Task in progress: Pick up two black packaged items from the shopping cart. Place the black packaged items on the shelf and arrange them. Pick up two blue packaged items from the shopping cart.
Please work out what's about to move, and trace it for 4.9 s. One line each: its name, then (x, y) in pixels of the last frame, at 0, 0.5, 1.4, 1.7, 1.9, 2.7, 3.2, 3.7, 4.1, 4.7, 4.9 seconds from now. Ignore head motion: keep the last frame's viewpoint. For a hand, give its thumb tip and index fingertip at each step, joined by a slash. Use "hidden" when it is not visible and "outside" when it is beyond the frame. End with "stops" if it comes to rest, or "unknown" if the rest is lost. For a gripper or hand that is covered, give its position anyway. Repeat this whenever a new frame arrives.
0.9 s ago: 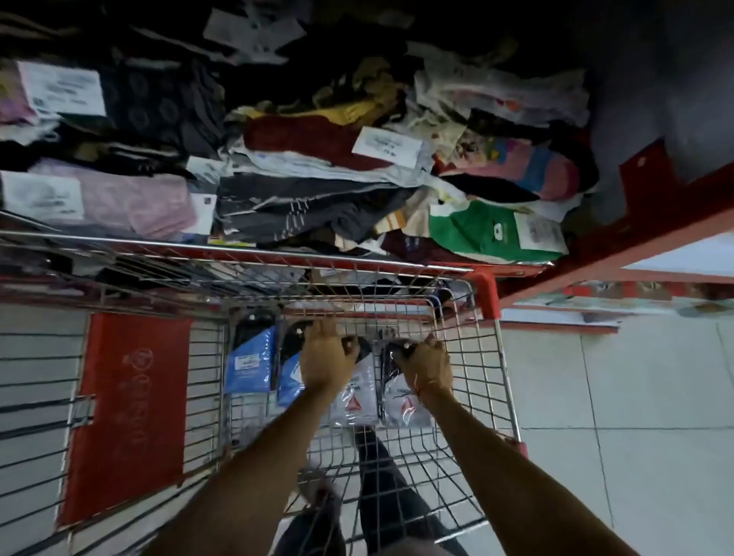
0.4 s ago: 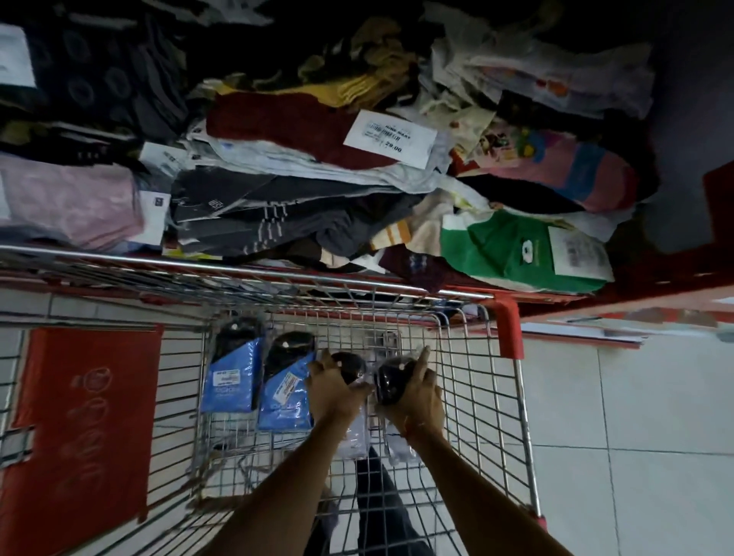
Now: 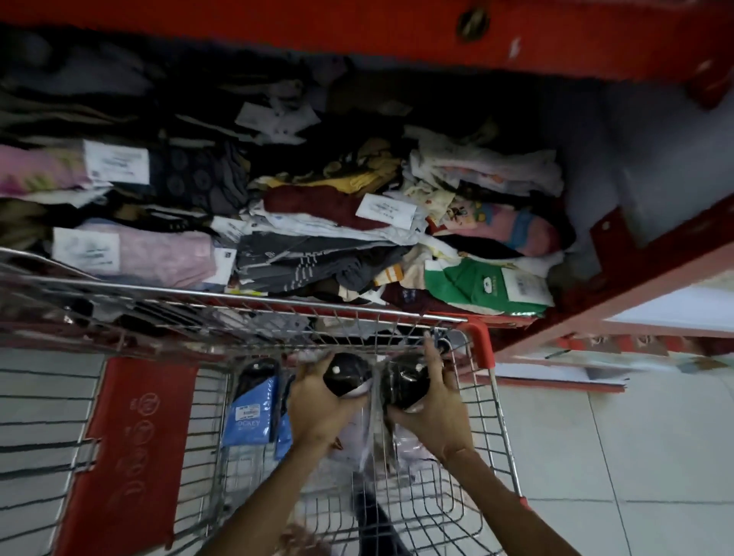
black and grey Reebok sock pack: (345, 417) (331, 291) outside outside outside outside stops
black and grey Reebok sock pack: (409, 415) (457, 289) outside outside outside outside stops
blue Jockey sock pack: (251, 404) (251, 404) (251, 404) (251, 404) (251, 404) (251, 404) (257, 409) (269, 414) (269, 431) (219, 364) (180, 342)
blue Jockey sock pack: (286, 418) (286, 418) (286, 418) (286, 418) (286, 418) (286, 418) (294, 420) (303, 421) (315, 425) (276, 374) (241, 351)
left hand: (373, 394)/(339, 351) (387, 248)/(303, 155) unknown
right hand: (381, 408)/(430, 334) (416, 302)/(493, 199) unknown

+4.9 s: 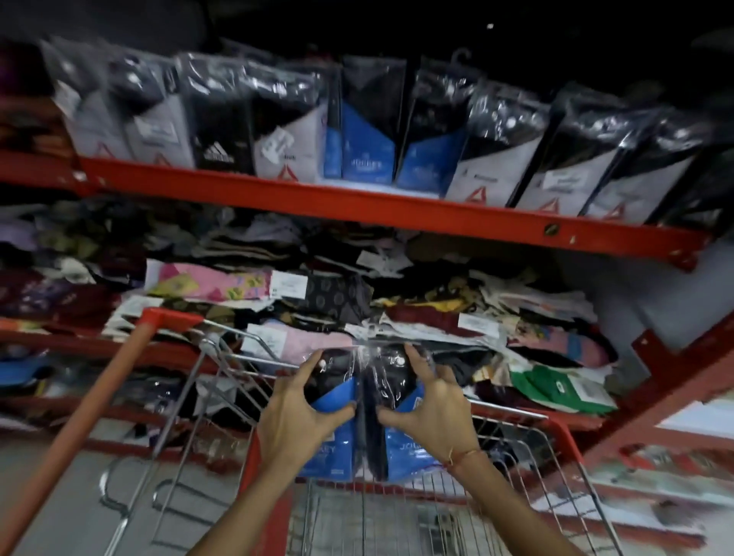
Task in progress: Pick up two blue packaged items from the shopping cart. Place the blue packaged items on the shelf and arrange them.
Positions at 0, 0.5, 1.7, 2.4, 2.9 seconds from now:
blue Jockey sock pack: (330, 414) (321, 186) (379, 83) (380, 92) (400, 76)
blue Jockey sock pack: (404, 414) (449, 200) (446, 93) (442, 99) (463, 87)
left hand: (359, 406)/(318, 348) (369, 197)/(305, 123) (387, 129)/(354, 72) (368, 173)/(378, 63) (421, 146)/(387, 61)
right hand: (372, 412)/(409, 342) (394, 223)/(458, 134) (390, 156)/(441, 107) (413, 177)/(441, 74) (417, 166)/(451, 59)

